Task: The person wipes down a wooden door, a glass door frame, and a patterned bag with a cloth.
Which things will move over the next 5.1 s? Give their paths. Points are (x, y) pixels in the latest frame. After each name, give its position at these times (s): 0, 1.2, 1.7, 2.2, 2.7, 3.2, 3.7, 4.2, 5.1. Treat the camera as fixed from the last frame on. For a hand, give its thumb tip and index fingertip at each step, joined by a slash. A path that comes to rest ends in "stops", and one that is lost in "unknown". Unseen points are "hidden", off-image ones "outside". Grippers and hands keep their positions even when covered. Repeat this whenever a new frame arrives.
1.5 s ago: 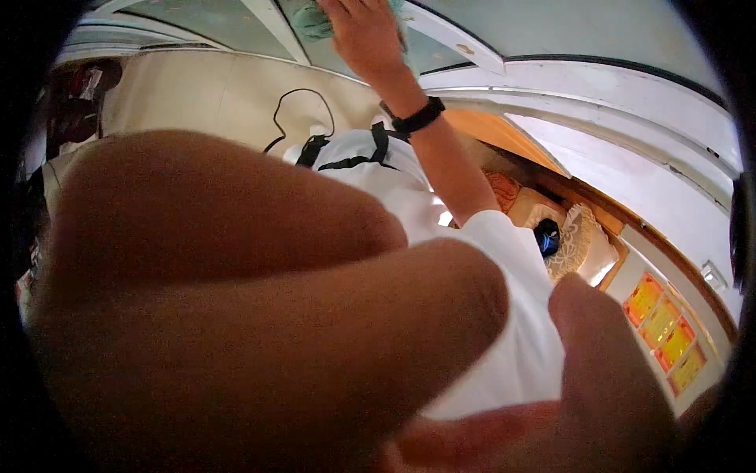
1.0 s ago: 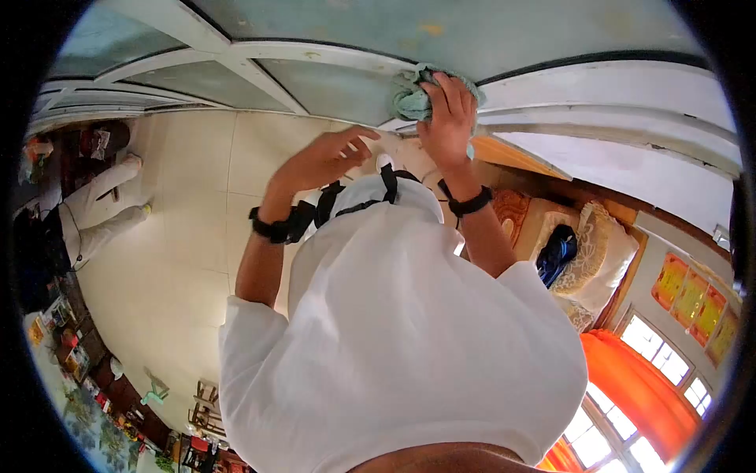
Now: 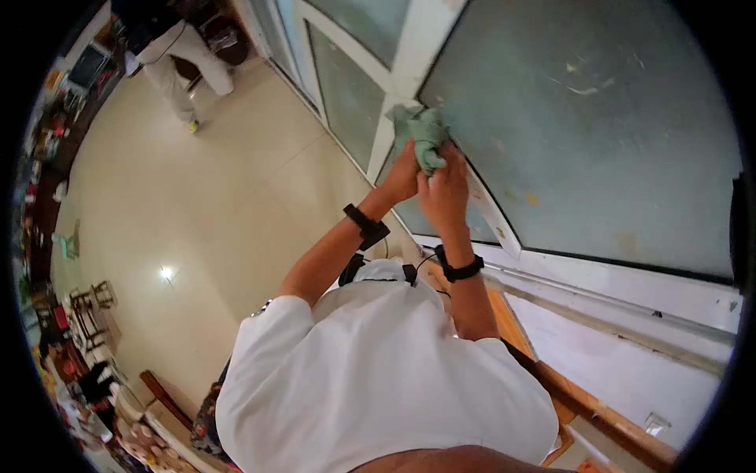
green cloth: (423, 132) (324, 295) (342, 335) (352, 388) (363, 409) (329, 427) outside outside outside
left hand: (440, 170)/(438, 134) (336, 305)/(318, 302) (359, 350)/(331, 338) (358, 402)/(349, 404) (381, 412)/(383, 409) (341, 447)/(339, 444) (353, 462)/(345, 458) outside (247, 472)/(247, 470)
right hand: (424, 165)/(438, 144) (318, 285)/(320, 273) (336, 331)/(330, 320) (359, 391)/(349, 376) (353, 410)/(343, 409) (309, 415)/(311, 404) outside outside outside

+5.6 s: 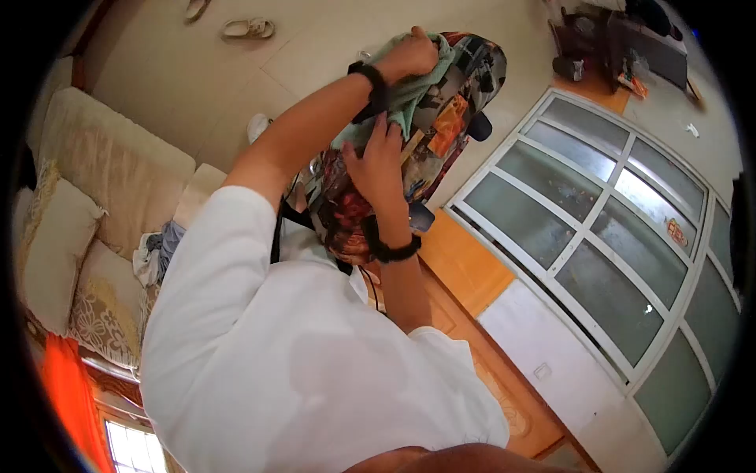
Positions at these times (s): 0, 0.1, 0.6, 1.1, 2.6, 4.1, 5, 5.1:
green cloth: (410, 92) (417, 80) (422, 65) (384, 119) (312, 188) (325, 157) (284, 97) (302, 93)
left hand: (422, 53)/(412, 47) (422, 48)/(416, 46) (427, 48)/(417, 41) (385, 109)/(387, 86) (309, 185)/(317, 165) (329, 163)/(331, 146) (348, 147)/(343, 142) (341, 143)/(337, 136)
right hand: (350, 146)/(385, 114) (357, 125)/(394, 97) (377, 111)/(401, 98) (351, 167)/(356, 162) (346, 249)/(348, 239) (348, 140)/(369, 122) (350, 139)/(361, 136) (352, 139)/(362, 135)

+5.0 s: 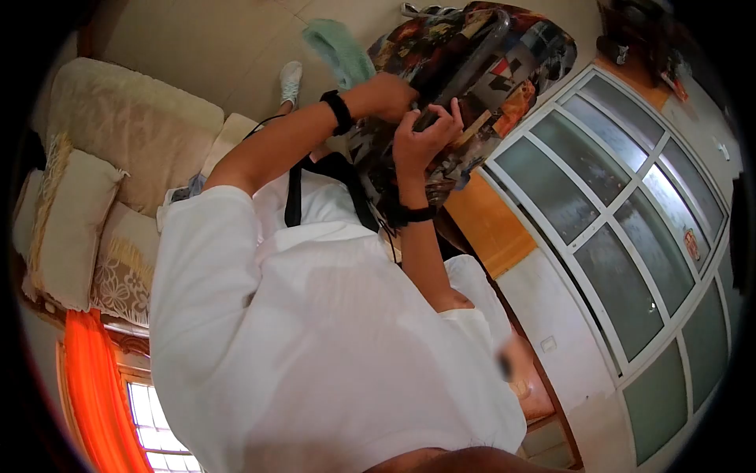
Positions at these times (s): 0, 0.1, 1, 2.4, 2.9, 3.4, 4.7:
green cloth: (340, 54) (358, 51) (395, 87) (414, 26) (422, 15) (426, 20) hidden
left hand: (409, 114)/(402, 107) (399, 107)/(394, 98) (437, 94)/(438, 76) (490, 29)/(491, 6) (483, 33)/(479, 24) (465, 46)/(467, 34) (497, 32)/(491, 26)

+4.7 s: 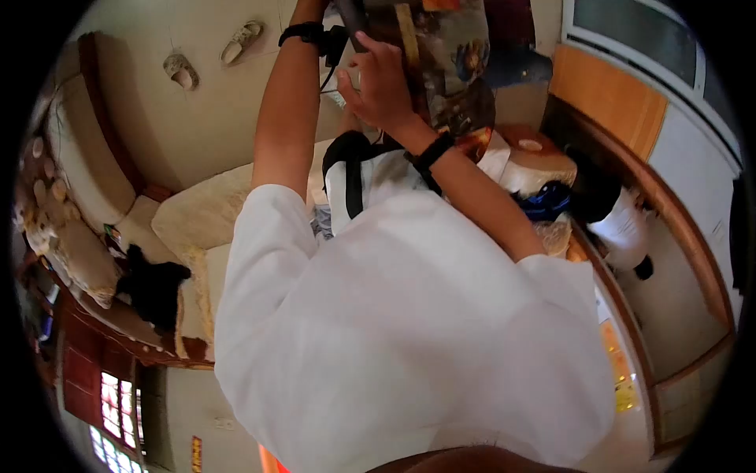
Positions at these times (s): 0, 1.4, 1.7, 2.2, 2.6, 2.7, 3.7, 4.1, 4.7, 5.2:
green cloth: hidden (358, 74) (366, 69) (352, 39) (395, 145) (393, 150) outside (345, 23) (362, 63) outside
left hand: outside (378, 83)/(348, 52) (373, 58)/(331, 10) (334, 36)/(337, 28) (388, 127)/(391, 129) (375, 140)/(375, 148) outside outside (340, 25)/outside outside
right hand: (346, 72)/(357, 62) (391, 134)/(394, 116) (373, 125)/(384, 97) (291, 86)/(328, 53) (356, 172)/(385, 154) (365, 168)/(392, 157) (313, 29)/(327, 17) (333, 68)/(365, 50) (379, 110)/(400, 100) (353, 40)/(367, 29)

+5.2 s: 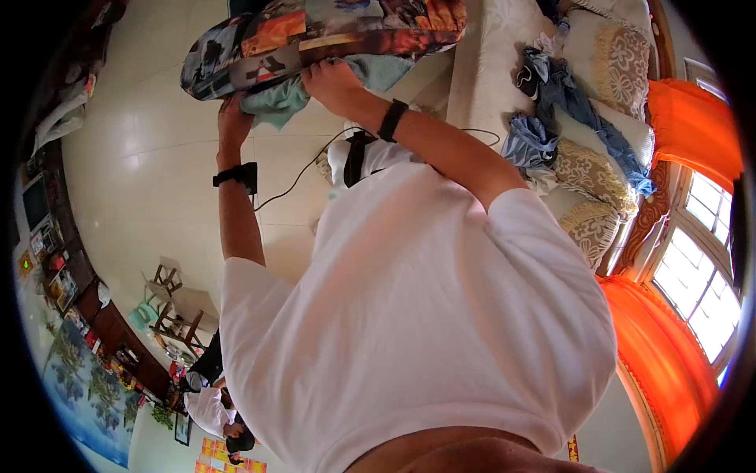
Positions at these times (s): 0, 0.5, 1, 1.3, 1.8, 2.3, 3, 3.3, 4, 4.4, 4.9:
green cloth: (286, 99) (378, 75) (351, 82) (285, 96) (315, 95) (286, 102) (321, 90) (307, 94) (342, 92) (334, 80) (261, 98)
left hand: (253, 109)/(246, 93) (350, 81)/(349, 66) (307, 100)/(306, 82) (254, 120)/(248, 123) (316, 93)/(308, 82) (278, 109)/(267, 109) (273, 94)/(277, 96) (259, 100)/(256, 102) (283, 109)/(274, 107) (323, 80)/(300, 83) (262, 93)/(245, 105)
right hand: (326, 84)/(320, 74) (413, 94)/(392, 67) (399, 91)/(379, 69) (332, 98)/(308, 88) (364, 106)/(357, 94) (349, 90)/(352, 73) (374, 88)/(375, 63) (358, 84)/(362, 72) (422, 80)/(391, 67) (397, 90)/(360, 74) (315, 114)/(279, 97)

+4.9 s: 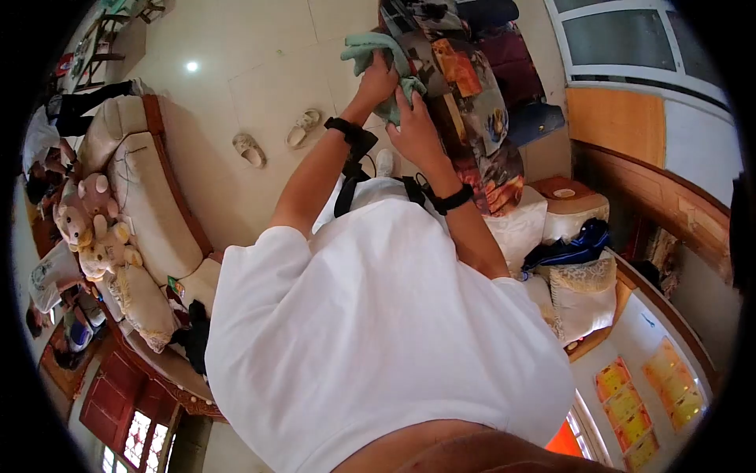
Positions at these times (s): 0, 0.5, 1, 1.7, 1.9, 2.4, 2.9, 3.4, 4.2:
green cloth: (393, 69) (374, 46) (370, 52) (356, 60) (356, 53) (378, 104) (366, 80) (395, 123) (436, 192)
left hand: (396, 66)/(380, 50) (380, 35)/(374, 34) (383, 36)/(375, 39) (366, 48)/(372, 53) (366, 47)/(375, 48) (390, 94)/(403, 97) (371, 72)/(379, 73) (397, 119)/(404, 119) (431, 181)/(438, 177)
right hand: (390, 126)/(401, 88) (359, 77)/(370, 47) (370, 77)/(380, 46) (368, 48)/(363, 24) (366, 37)/(363, 18) (389, 81)/(373, 47) (381, 64)/(374, 27) (416, 133)/(422, 96) (453, 202)/(465, 189)

